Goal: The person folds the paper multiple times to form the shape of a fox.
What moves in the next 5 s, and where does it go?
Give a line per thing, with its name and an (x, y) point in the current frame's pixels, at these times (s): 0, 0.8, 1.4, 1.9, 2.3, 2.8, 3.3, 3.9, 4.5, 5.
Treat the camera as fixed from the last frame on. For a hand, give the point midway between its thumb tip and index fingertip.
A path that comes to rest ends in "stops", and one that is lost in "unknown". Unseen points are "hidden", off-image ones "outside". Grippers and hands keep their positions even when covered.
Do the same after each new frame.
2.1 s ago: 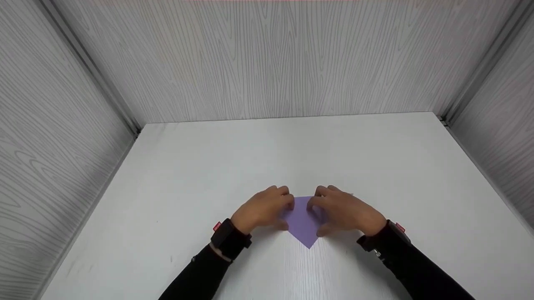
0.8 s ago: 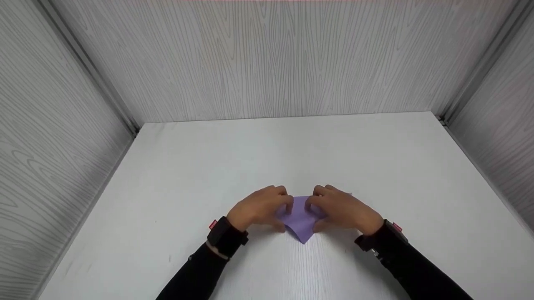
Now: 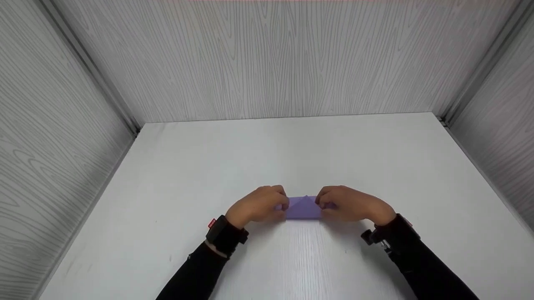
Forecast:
left hand: (280, 211) (287, 199) (289, 206) stops
right hand: (318, 209) (321, 205) (319, 205) (319, 206) (318, 206) (318, 206) (318, 206) (317, 204) (304, 198) (304, 199)

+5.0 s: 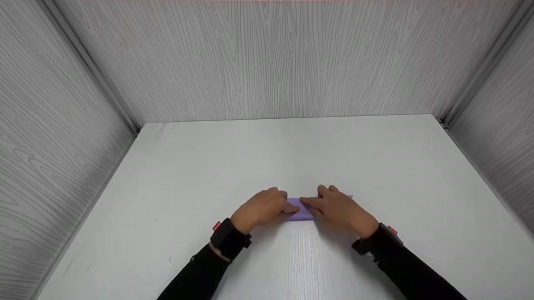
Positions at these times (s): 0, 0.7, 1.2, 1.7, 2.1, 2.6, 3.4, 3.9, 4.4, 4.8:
left hand: (288, 210) (294, 220) (295, 223) (295, 222) (292, 221) (282, 221) (268, 222) (280, 208) (290, 207) (290, 208)

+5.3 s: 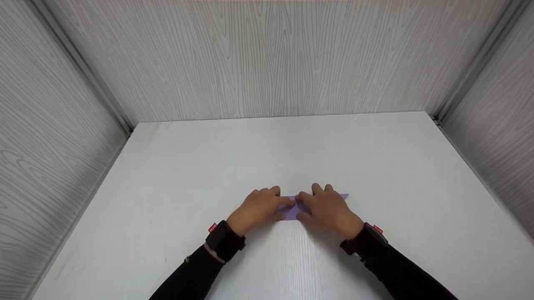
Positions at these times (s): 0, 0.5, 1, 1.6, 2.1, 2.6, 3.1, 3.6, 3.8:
left hand: (287, 206) (287, 206) (287, 206) (286, 207) (286, 206) (292, 196) (294, 191) (297, 189) (297, 185)
right hand: (295, 202) (297, 203) (300, 202) (318, 200) (321, 201) (322, 201) (321, 201) (321, 199) (321, 182)

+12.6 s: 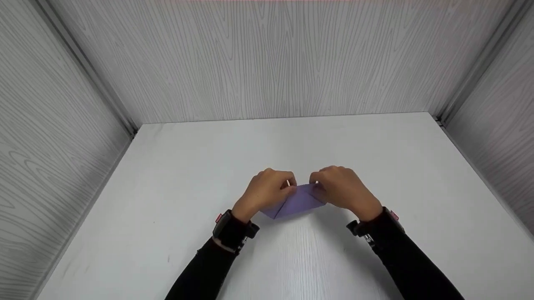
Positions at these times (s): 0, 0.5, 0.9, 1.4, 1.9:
left hand: (292, 185) (289, 192) (287, 207) (287, 207) (288, 202)
right hand: (313, 184) (315, 194) (315, 195) (314, 197) (313, 191)

